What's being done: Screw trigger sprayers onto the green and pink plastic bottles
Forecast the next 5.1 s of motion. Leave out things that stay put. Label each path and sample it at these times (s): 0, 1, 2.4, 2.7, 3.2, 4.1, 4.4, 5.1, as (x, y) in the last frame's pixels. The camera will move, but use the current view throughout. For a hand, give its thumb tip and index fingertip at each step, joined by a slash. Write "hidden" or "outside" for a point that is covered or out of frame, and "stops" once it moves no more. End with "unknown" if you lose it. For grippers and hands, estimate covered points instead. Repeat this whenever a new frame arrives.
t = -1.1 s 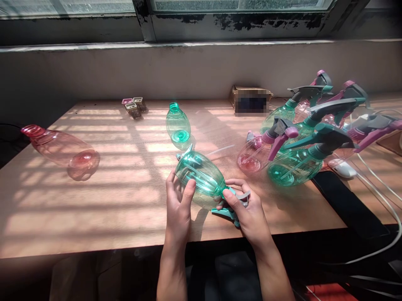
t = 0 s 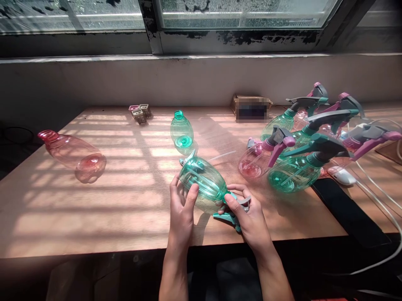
green plastic bottle: (204, 180) (203, 185) (203, 184) (204, 186) (187, 234) (188, 247) (235, 201) (265, 196)
teal and grey trigger sprayer: (237, 209) (237, 212) (238, 213) (241, 214) (242, 238) outside (335, 193) (301, 178)
left hand: (195, 183)/(184, 170) (196, 186)/(180, 174) (195, 185)/(184, 169) (196, 192)/(184, 171) (140, 220)/(167, 192) (118, 261)/(152, 228) (200, 194)/(218, 182) (253, 194)/(249, 175)
right hand: (226, 194)/(226, 190) (225, 196)/(225, 193) (234, 186)/(224, 192) (240, 186)/(229, 192) (227, 213)/(217, 220) (300, 295)/(245, 224) (284, 230)/(278, 191) (291, 189)/(280, 183)

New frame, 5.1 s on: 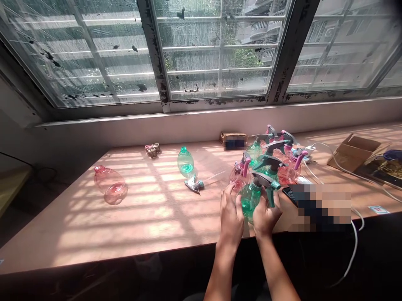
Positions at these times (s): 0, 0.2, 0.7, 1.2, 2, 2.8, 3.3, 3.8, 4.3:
green plastic bottle: (185, 162) (185, 162) (185, 162) (167, 168) (176, 208) (192, 199) (193, 198) (192, 201) (194, 195)
teal and grey trigger sprayer: (195, 185) (195, 185) (195, 185) (193, 190) (255, 202) (227, 204) (229, 203) (227, 209) (229, 209)
left hand: (239, 196)/(236, 185) (220, 190)/(213, 179) (190, 162)/(174, 150) (170, 169)/(162, 161) (177, 219)/(177, 200) (187, 205)/(182, 195) (183, 200)/(176, 194) (184, 203)/(173, 198) (192, 203)/(174, 193)
right hand: (263, 190)/(260, 190) (259, 190)/(260, 187) (200, 196)/(199, 183) (198, 199)/(193, 190) (260, 207)/(249, 199) (212, 205)/(212, 200) (215, 200)/(216, 205) (209, 209)/(212, 209) (210, 206)/(212, 206)

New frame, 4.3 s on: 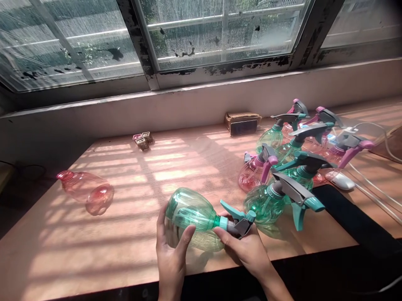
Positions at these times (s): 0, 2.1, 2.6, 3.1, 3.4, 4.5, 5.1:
green plastic bottle: (192, 212) (192, 217) (194, 216) (192, 218) (188, 218) (193, 224) (198, 225)
teal and grey trigger sprayer: (239, 223) (239, 222) (241, 222) (237, 226) (234, 228) (243, 227) (251, 225)

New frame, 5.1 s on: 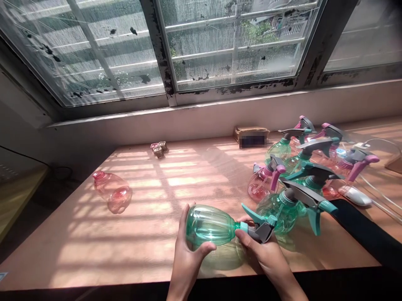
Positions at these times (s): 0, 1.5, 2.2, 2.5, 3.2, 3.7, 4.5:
teal and grey trigger sprayer: (262, 229) (270, 228) stops
left hand: (215, 239)/(191, 204) (218, 235)/(197, 203) (217, 236)/(195, 203) (220, 235)/(200, 203) (219, 235)/(198, 203) (218, 234)/(197, 203) (219, 242)/(192, 205)
right hand: (238, 228)/(240, 223) (244, 223)/(246, 220) (243, 224)/(243, 221) (241, 226)/(242, 221) (244, 223)/(245, 223) (243, 226)/(243, 222) (243, 226)/(245, 220)

